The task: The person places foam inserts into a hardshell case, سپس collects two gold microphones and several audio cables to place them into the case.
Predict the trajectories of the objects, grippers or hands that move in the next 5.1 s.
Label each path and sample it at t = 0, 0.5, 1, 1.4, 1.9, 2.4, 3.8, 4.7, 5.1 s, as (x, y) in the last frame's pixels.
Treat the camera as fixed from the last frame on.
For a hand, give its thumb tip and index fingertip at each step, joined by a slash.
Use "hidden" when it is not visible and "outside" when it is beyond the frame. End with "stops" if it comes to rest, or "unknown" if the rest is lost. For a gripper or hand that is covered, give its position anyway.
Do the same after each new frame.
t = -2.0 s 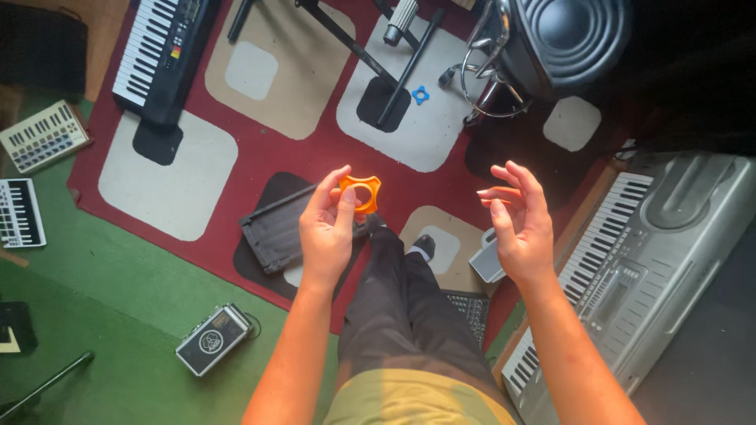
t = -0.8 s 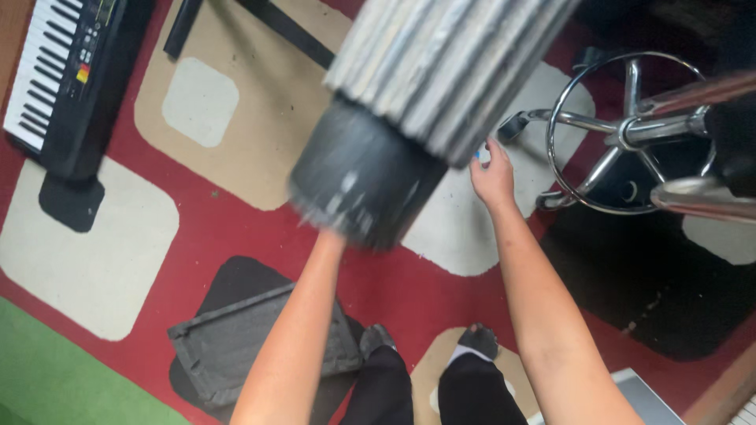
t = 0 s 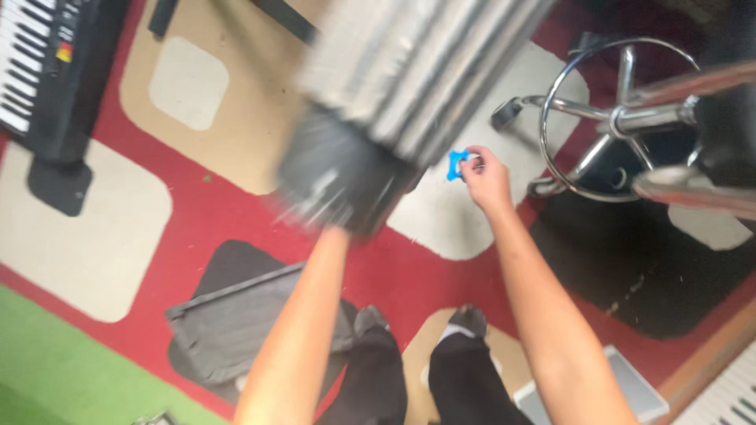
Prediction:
blue plastic microphone ring: (458, 165) outside hidden hidden hidden hidden hidden hidden hidden
left hand: (363, 170)/(360, 155) outside/(209, 397) unknown
right hand: (462, 164)/(467, 150) outside/(575, 408) unknown

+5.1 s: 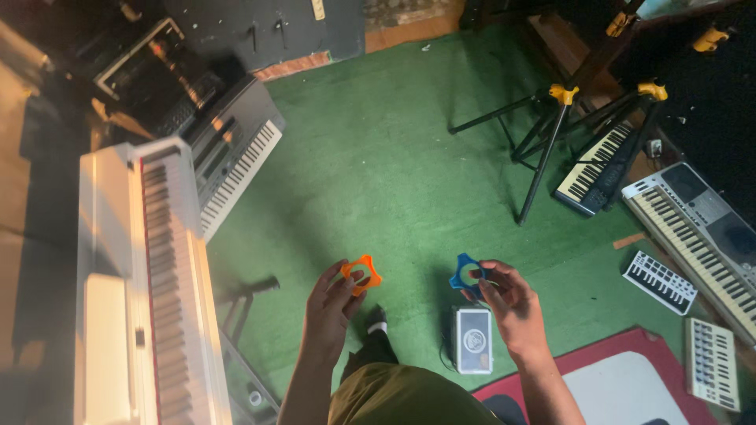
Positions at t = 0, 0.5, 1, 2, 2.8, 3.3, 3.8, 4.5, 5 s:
orange plastic microphone ring: (361, 275) (353, 183) (386, 114) outside outside outside outside outside outside
blue plastic microphone ring: (469, 275) (434, 187) (469, 108) outside outside outside outside outside outside
left hand: (347, 279)/(346, 262) (337, 168)/(343, 155) (379, 89)/(383, 83) outside outside outside outside outside outside
right hand: (483, 283)/(480, 265) (442, 182)/(443, 172) (479, 97)/(479, 90) outside outside outside outside outside outside

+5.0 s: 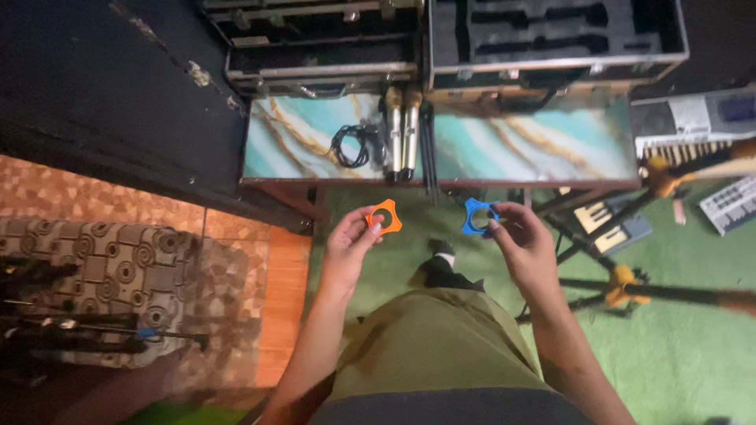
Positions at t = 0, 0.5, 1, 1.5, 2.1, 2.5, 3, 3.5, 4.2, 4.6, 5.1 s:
orange plastic microphone ring: (383, 217) (435, 155) (454, 122) (463, 153) (475, 148) stops
blue plastic microphone ring: (480, 217) (509, 149) (517, 125) (504, 145) stops
coiled black audio cable: (350, 146) (350, 146) (350, 146) (350, 146) (350, 146) (350, 146) (350, 146) (350, 146) (350, 142) (354, 146) (339, 115)
left hand: (377, 224)/(374, 207) (432, 153)/(428, 140) (452, 108)/(449, 98) (463, 142)/(460, 136) (481, 139)/(472, 127) (494, 97)/(484, 86) (436, 109)/(423, 97) (394, 130)/(378, 123) (344, 145)/(326, 133) (335, 143)/(334, 141) (329, 109)/(323, 108)
right hand: (492, 225)/(495, 208) (524, 149)/(524, 138) (529, 123)/(533, 113) (517, 141)/(518, 135) (516, 139)/(521, 132) (548, 101)/(549, 92) (501, 93)/(500, 80) (445, 98)/(440, 86) (354, 135)/(349, 119) (360, 132)/(364, 130) (340, 95)/(339, 94)

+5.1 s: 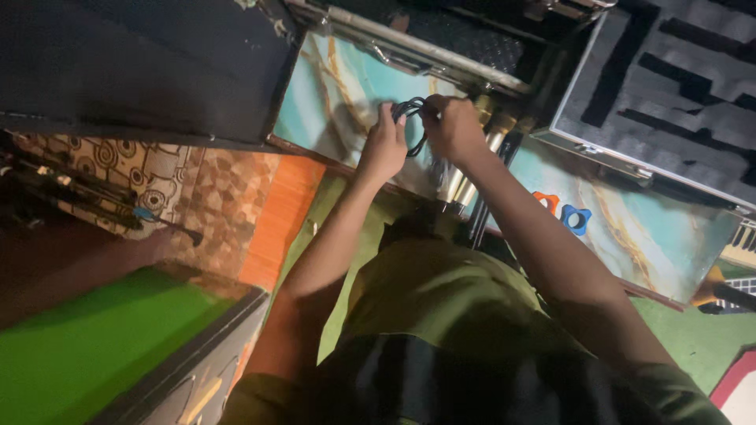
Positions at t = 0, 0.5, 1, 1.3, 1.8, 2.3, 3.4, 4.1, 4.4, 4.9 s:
coiled black audio cable: (411, 125) (515, 128) (602, 167) (613, 145) (620, 75) (610, 60) (610, 73) (601, 78) stops
left hand: (403, 118)/(395, 108) (512, 112)/(518, 116) (599, 143)/(597, 154) (605, 127)/(606, 113) (614, 76)/(610, 60) (603, 59)/(598, 62) (604, 57)/(605, 56) (516, 125)/(519, 81) (430, 139)/(420, 108) (437, 163)/(420, 143)
right hand: (424, 115)/(422, 110) (536, 141)/(553, 116) (636, 177)/(644, 160) (645, 154)/(663, 125) (648, 74)/(657, 64) (622, 66)/(629, 70) (613, 102)/(611, 94) (605, 120)/(629, 88) (523, 121)/(531, 92) (440, 140)/(457, 137)

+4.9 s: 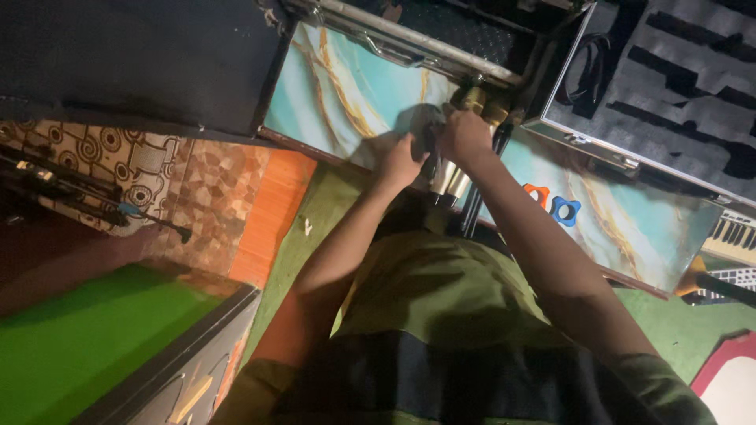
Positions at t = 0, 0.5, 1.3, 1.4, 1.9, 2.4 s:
audio cable in clear plastic bag: (431, 142) (431, 136) (471, 121) (481, 125) (544, 138) (655, 141)
left hand: (429, 153)/(412, 132) (432, 151)/(423, 136) (466, 128)/(456, 109) (477, 131)/(466, 111) (533, 150)/(527, 126) (629, 161)/(618, 137)
right hand: (432, 128)/(449, 126) (439, 131)/(444, 123) (488, 127)/(496, 103) (492, 141)/(503, 108) (547, 164)/(568, 122) (645, 170)/(664, 156)

